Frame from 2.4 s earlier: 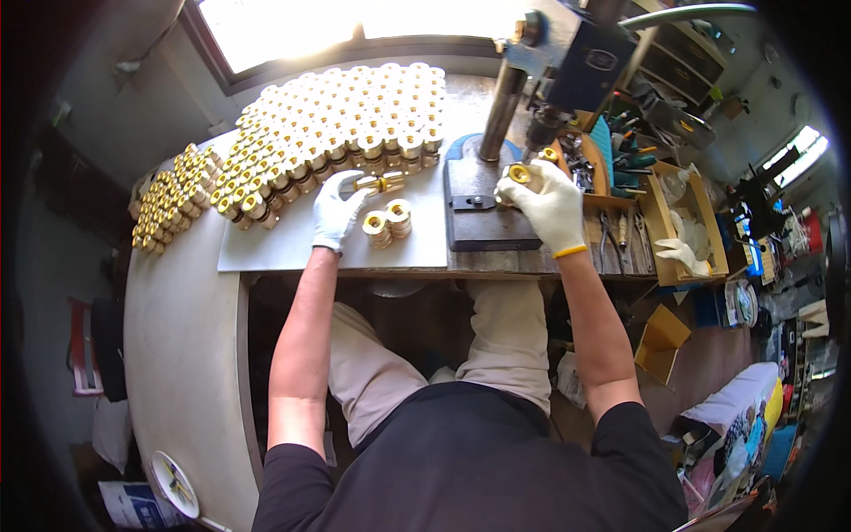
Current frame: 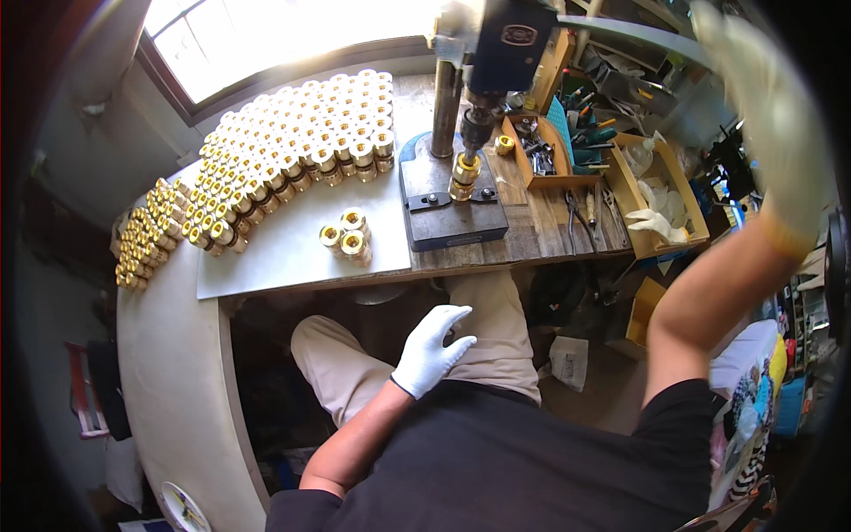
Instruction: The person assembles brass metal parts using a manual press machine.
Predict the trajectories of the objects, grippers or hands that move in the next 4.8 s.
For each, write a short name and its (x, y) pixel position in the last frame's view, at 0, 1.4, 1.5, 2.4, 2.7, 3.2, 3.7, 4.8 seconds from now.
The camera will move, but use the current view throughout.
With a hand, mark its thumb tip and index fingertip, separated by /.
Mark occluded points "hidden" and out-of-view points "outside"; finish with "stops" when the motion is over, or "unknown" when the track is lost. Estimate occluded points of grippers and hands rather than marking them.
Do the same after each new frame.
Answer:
brass fitting: (464, 177) (464, 177) (464, 177) (453, 210) (392, 227) (385, 234) (364, 254) hidden
bunch of brass fittings: (343, 233) (343, 233) (343, 233) (343, 233) (343, 233) (368, 240) (344, 257) (135, 296)
press lever with red knob: (636, 36) outside stops
left hand: (472, 341)/(467, 309) (433, 359)/(430, 330) (417, 367)/(412, 341) (434, 378)/(434, 358) (445, 368)/(439, 345) (390, 254)/(361, 208) (378, 268)/(358, 247) (151, 291)/(126, 297)
right hand: (719, 48)/(719, 53) (711, 27)/(694, 5) (598, 77)/(599, 58) (450, 220)/(456, 194) (385, 241)/(386, 211) (445, 276)/(445, 258) (490, 256)/(491, 246) (527, 246)/(529, 249)

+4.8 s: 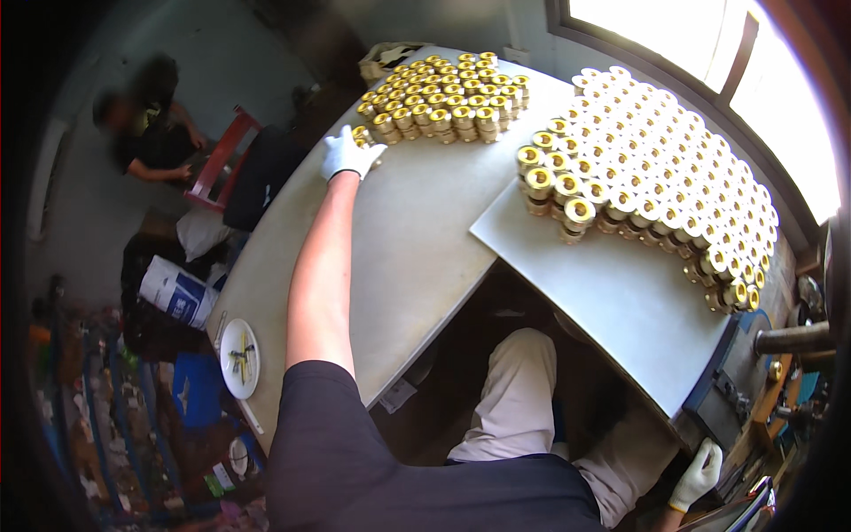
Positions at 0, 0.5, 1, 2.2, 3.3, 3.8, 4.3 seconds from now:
brass fitting: (539, 189) (539, 189) (539, 189) (531, 191) (748, 395) (755, 414) (755, 414)
left hand: (383, 148)/(346, 129) (371, 156)/(341, 141) (371, 139)/(343, 118) (515, 195)/(516, 171) (739, 375)/(752, 346) (653, 436)/(677, 405) (589, 462)/(601, 451)
right hand: (708, 444)/(705, 445) (707, 441)/(703, 448) (709, 439)/(703, 449) (701, 436)/(702, 436) (699, 439)/(699, 439) (725, 459)/(729, 454) unknown

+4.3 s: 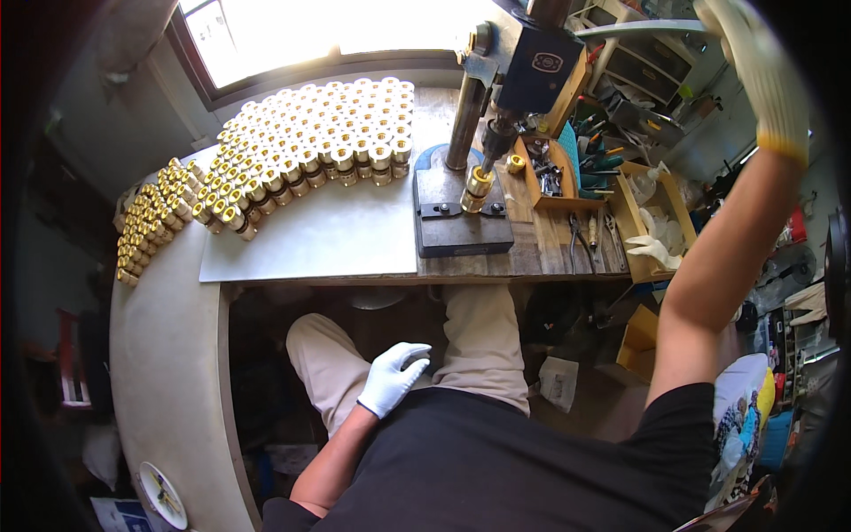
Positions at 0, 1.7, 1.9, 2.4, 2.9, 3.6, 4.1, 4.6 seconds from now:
brass fitting: (476, 189) (476, 189) (476, 189) (490, 189) (381, 223) (354, 235) stops
brass fitting: (238, 221) (248, 205) (251, 217) (268, 233) (314, 230) (465, 191) (482, 191) (482, 191)
press lever with red knob: (645, 27) (641, 1) (641, 1) (641, 1) (641, 1) hidden hidden hidden
left hand: (427, 362)/(429, 347) (255, 202)/(234, 199) (253, 218)/(241, 206) (261, 249)/(249, 238) (297, 254)/(287, 235) (459, 190)/(449, 167) (469, 269)/(454, 225) (456, 356)/(459, 335)
right hand: (734, 25)/(732, 43) (668, 79)/(658, 63) (536, 175)/(541, 162) (482, 187)/(498, 178) (373, 239)/(385, 215) (438, 327)/(443, 298) (511, 279)/(517, 252) unknown

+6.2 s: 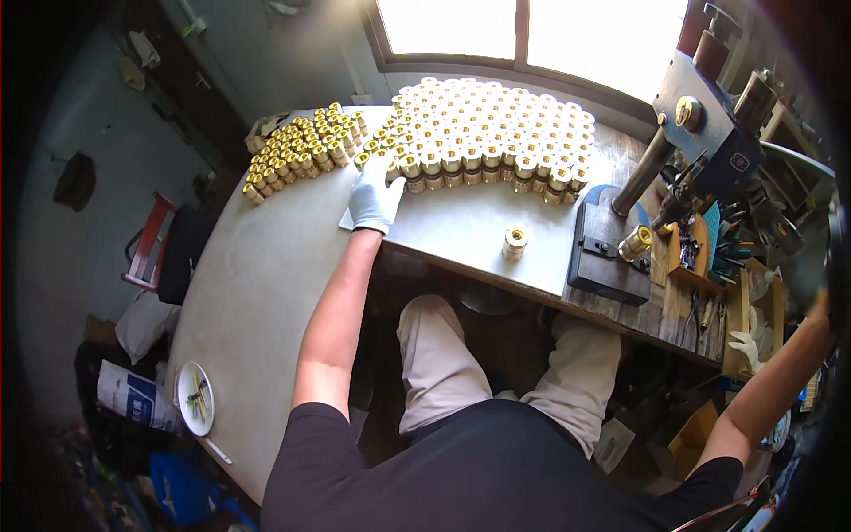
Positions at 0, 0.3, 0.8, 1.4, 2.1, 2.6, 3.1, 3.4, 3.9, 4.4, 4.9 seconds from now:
brass fitting: (636, 243) (636, 243) (647, 243) (552, 245) (541, 241) stops
brass fitting: (394, 176) (398, 175) (406, 204) (481, 212) (613, 241) (637, 243) stops
press lever with red knob: hidden (798, 136) (798, 136) (798, 136) hidden hidden (777, 144) (755, 244) (732, 224) (766, 232) (803, 134)
left hand: (403, 181)/(392, 161) (399, 180)/(398, 158) (399, 214)/(388, 199) (461, 225)/(451, 203) (599, 242)/(602, 219) (595, 303)/(595, 252) (549, 373)/(560, 345) (634, 379)/(659, 346) (743, 374)/(756, 340) (540, 223)/(541, 200) (483, 170)/(478, 149)

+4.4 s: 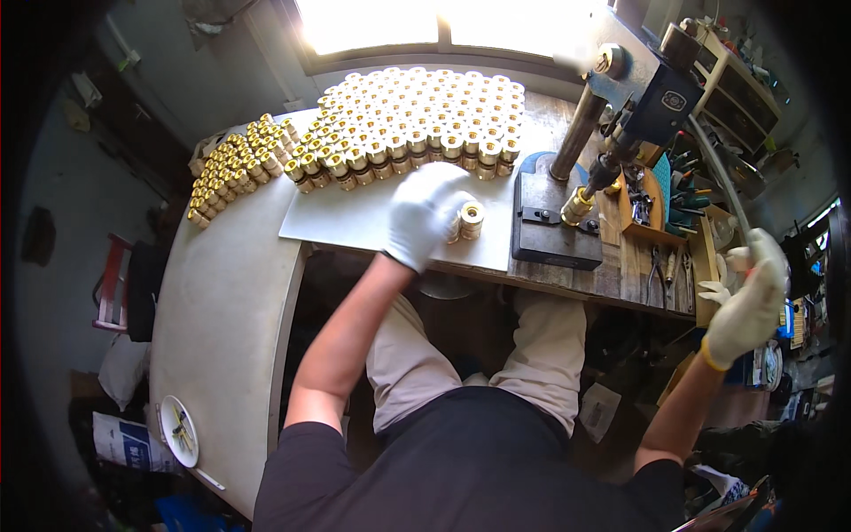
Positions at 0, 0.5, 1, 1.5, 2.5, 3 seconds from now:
brass fitting: (577, 205) (577, 205) (583, 204) (491, 245) (471, 234) (471, 234)
brass fitting: hidden (394, 147) (399, 179) (413, 191) (576, 204) (597, 200)
press lever with red knob: (719, 173) (750, 68) (750, 68) (750, 68) hidden hidden
left hand: (468, 201)/(465, 177) (412, 158)/(404, 138) (394, 184)/(380, 171) (398, 202)/(387, 188) (554, 202)/(549, 180) (537, 301)/(536, 261)
right hand: (760, 258)/(761, 234) (647, 190)/(652, 171) (575, 202)/(590, 196) (478, 255)/(495, 233) (502, 315)/(518, 283) (680, 244)/(698, 214)

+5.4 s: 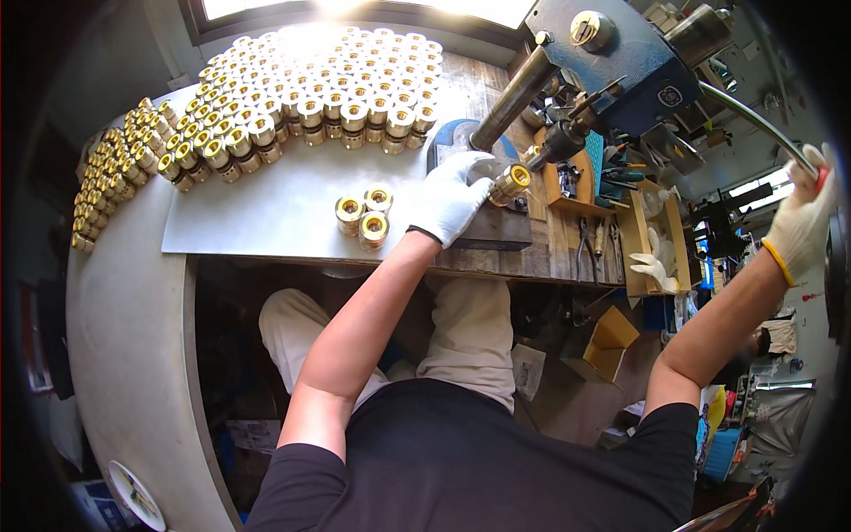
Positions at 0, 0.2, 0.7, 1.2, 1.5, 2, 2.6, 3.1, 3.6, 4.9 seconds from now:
brass fitting: (509, 185) (509, 185) (517, 182) (518, 183) (512, 186) (495, 244) (443, 296) (438, 300) (432, 301) (437, 315)
press lever with red knob: (761, 122) (761, 84) (761, 84) (761, 84) (761, 84) (761, 84) hidden hidden hidden hidden
left hand: (482, 181)/(488, 158) (486, 193)/(492, 165) (497, 194)/(495, 183) (497, 189)/(493, 189) (476, 199)/(471, 199) (470, 290)/(460, 250) (416, 297)/(415, 273) (425, 317)/(421, 285) (423, 330)/(412, 288) (436, 327)/(436, 292)

